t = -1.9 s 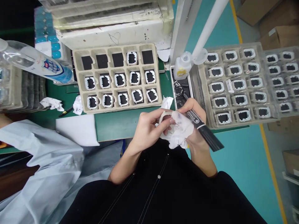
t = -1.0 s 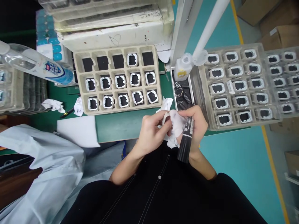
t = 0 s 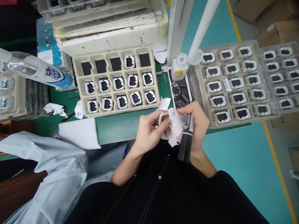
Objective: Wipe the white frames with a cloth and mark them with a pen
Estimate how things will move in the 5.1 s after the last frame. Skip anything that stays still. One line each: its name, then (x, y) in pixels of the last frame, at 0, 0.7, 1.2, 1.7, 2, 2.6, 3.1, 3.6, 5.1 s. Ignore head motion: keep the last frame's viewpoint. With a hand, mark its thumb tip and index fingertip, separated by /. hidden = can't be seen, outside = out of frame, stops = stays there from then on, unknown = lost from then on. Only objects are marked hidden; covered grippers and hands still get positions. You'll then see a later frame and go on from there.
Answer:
white plastic frame: (164, 119) (160, 117) (161, 120) (159, 121) (157, 119) (155, 120) (160, 121) (163, 122) (164, 123)
white wiping cloth: (176, 126) (181, 124) (178, 118) (179, 97) (176, 109) (170, 107) (174, 105) stops
black marker pen: (187, 136) (199, 123) (193, 115) (192, 93) (184, 110) (183, 121) (200, 154) (191, 150) hidden
left hand: (174, 121)/(170, 126) (169, 117)/(169, 116) (172, 120)/(172, 119) (170, 122)/(170, 118) (168, 120)/(169, 117) (164, 120)/(166, 113) (168, 120)/(168, 117) (168, 123)/(168, 116) (166, 125)/(170, 120)
right hand: (168, 114)/(176, 118) (182, 101)/(189, 110) (179, 94)/(183, 102) (178, 73)/(181, 75) (177, 101)/(176, 92) (177, 108)/(175, 99) (181, 137)/(181, 121) (166, 131)/(173, 134) unknown

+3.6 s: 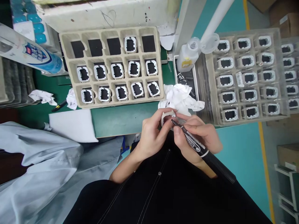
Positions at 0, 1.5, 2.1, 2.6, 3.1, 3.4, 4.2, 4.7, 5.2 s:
black marker pen: (203, 151) hidden (193, 150) (199, 147) (198, 146) (199, 144) (194, 139) (191, 137) (204, 143)
left hand: (175, 119)/(175, 112) (172, 122)/(176, 116) (171, 118)/(174, 111) (173, 116)/(175, 111) (171, 118)/(175, 110) (171, 117)/(175, 110) (169, 115)/(173, 111) (169, 114)/(172, 110) (173, 116)/(173, 112)

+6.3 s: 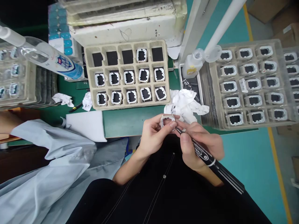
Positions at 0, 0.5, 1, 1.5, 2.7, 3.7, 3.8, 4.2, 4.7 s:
white plastic frame: (168, 122) (168, 120) (167, 119) (162, 114) (197, 103) (195, 105) (195, 105) (194, 107) (193, 104)
white wiping cloth: (186, 105) (186, 105) (186, 105) (184, 111) (196, 116) (196, 121) stops
black marker pen: (210, 161) (206, 160) (205, 148) (205, 118) (238, 133) (249, 131) (245, 130) (244, 130) (241, 132)
left hand: (177, 122)/(179, 118) (176, 121)/(178, 117) (176, 117)/(177, 115) (170, 111)/(169, 110) (208, 105)/(209, 101) (205, 108)/(205, 103) (205, 108)/(205, 104) (203, 111)/(205, 104) (204, 107)/(205, 103)
right hand: (179, 133)/(185, 140) (175, 133)/(181, 137) (177, 128)/(185, 127) (188, 106)/(195, 97) (213, 109)/(216, 108) (215, 106)/(224, 103) (213, 106)/(226, 102) (211, 105)/(225, 103) (212, 109)/(230, 108)

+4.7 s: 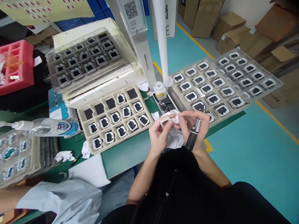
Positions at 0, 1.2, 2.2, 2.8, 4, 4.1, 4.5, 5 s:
white plastic frame: (165, 121) (149, 132) (145, 133) (151, 131) (160, 135) (162, 138) (157, 132) (158, 132)
white wiping cloth: (175, 131) (166, 132) (162, 132) (164, 130) (168, 129) (168, 130) (170, 135) (169, 135)
black marker pen: (193, 133) (181, 141) (164, 109) stops
left hand: (172, 121)/(174, 116) (155, 130)/(155, 127) (150, 131)/(152, 128) (156, 129)/(158, 125) (170, 136)/(173, 130) (167, 135)/(168, 129) (163, 131)/(164, 125) (164, 130)/(165, 126)
right hand: (180, 119)/(190, 115) (173, 131)/(169, 123) (163, 133)/(158, 127) (171, 121)/(170, 117) (173, 121)/(174, 117) (175, 122)/(172, 119) (173, 123)/(172, 121) (169, 124)/(170, 120)

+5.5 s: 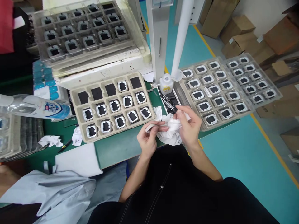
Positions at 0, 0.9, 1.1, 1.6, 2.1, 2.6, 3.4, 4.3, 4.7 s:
white plastic frame: (150, 128) (153, 127) (153, 128) (154, 127) (154, 127) (154, 126) (152, 126) (158, 128) (160, 128)
white wiping cloth: (171, 129) (172, 122) (173, 115) (175, 112) (176, 112) (175, 113) (166, 125) (171, 122) (173, 121)
left hand: (157, 126)/(157, 124) (158, 126)/(160, 123) (158, 127)/(161, 123) (159, 126)/(161, 123) (159, 126)/(160, 122) (159, 125)/(157, 114) (159, 126)/(151, 120) (154, 130)/(156, 121) (156, 129)/(156, 121)
right hand: (178, 111)/(175, 107) (174, 85)/(171, 81) (172, 78)/(165, 76) (171, 77)/(164, 80) (168, 74)/(164, 80) (171, 76)/(164, 76) (168, 129)/(161, 124) (167, 130)/(161, 129) (166, 130)/(162, 128)

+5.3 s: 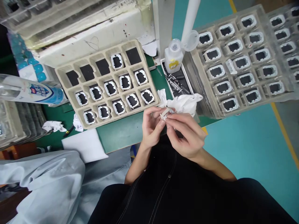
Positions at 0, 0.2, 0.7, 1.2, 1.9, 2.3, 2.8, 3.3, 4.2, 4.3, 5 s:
white plastic frame: (166, 114) (168, 115) (168, 116) (170, 117) (168, 121) (168, 121) (168, 121) (166, 123) (166, 118) (166, 118) (169, 117)
left hand: (165, 122)/(160, 110) (166, 125)/(165, 112) (168, 125)/(165, 112) (168, 127)/(165, 110) (168, 129)/(165, 114) (168, 131)/(164, 115) (168, 130)/(165, 113) (163, 130)/(162, 111) (162, 126)/(160, 107) (162, 126)/(160, 108) (169, 125)/(165, 107)
right hand: (169, 123)/(163, 121) (171, 124)/(164, 123) (172, 126)/(164, 124) (172, 128)/(165, 125) (172, 126)/(166, 126) (172, 128)/(165, 126) (172, 132)/(164, 130) (186, 128)/(183, 124) (184, 122)/(180, 122) (184, 121)/(179, 122) (177, 122)/(176, 118)

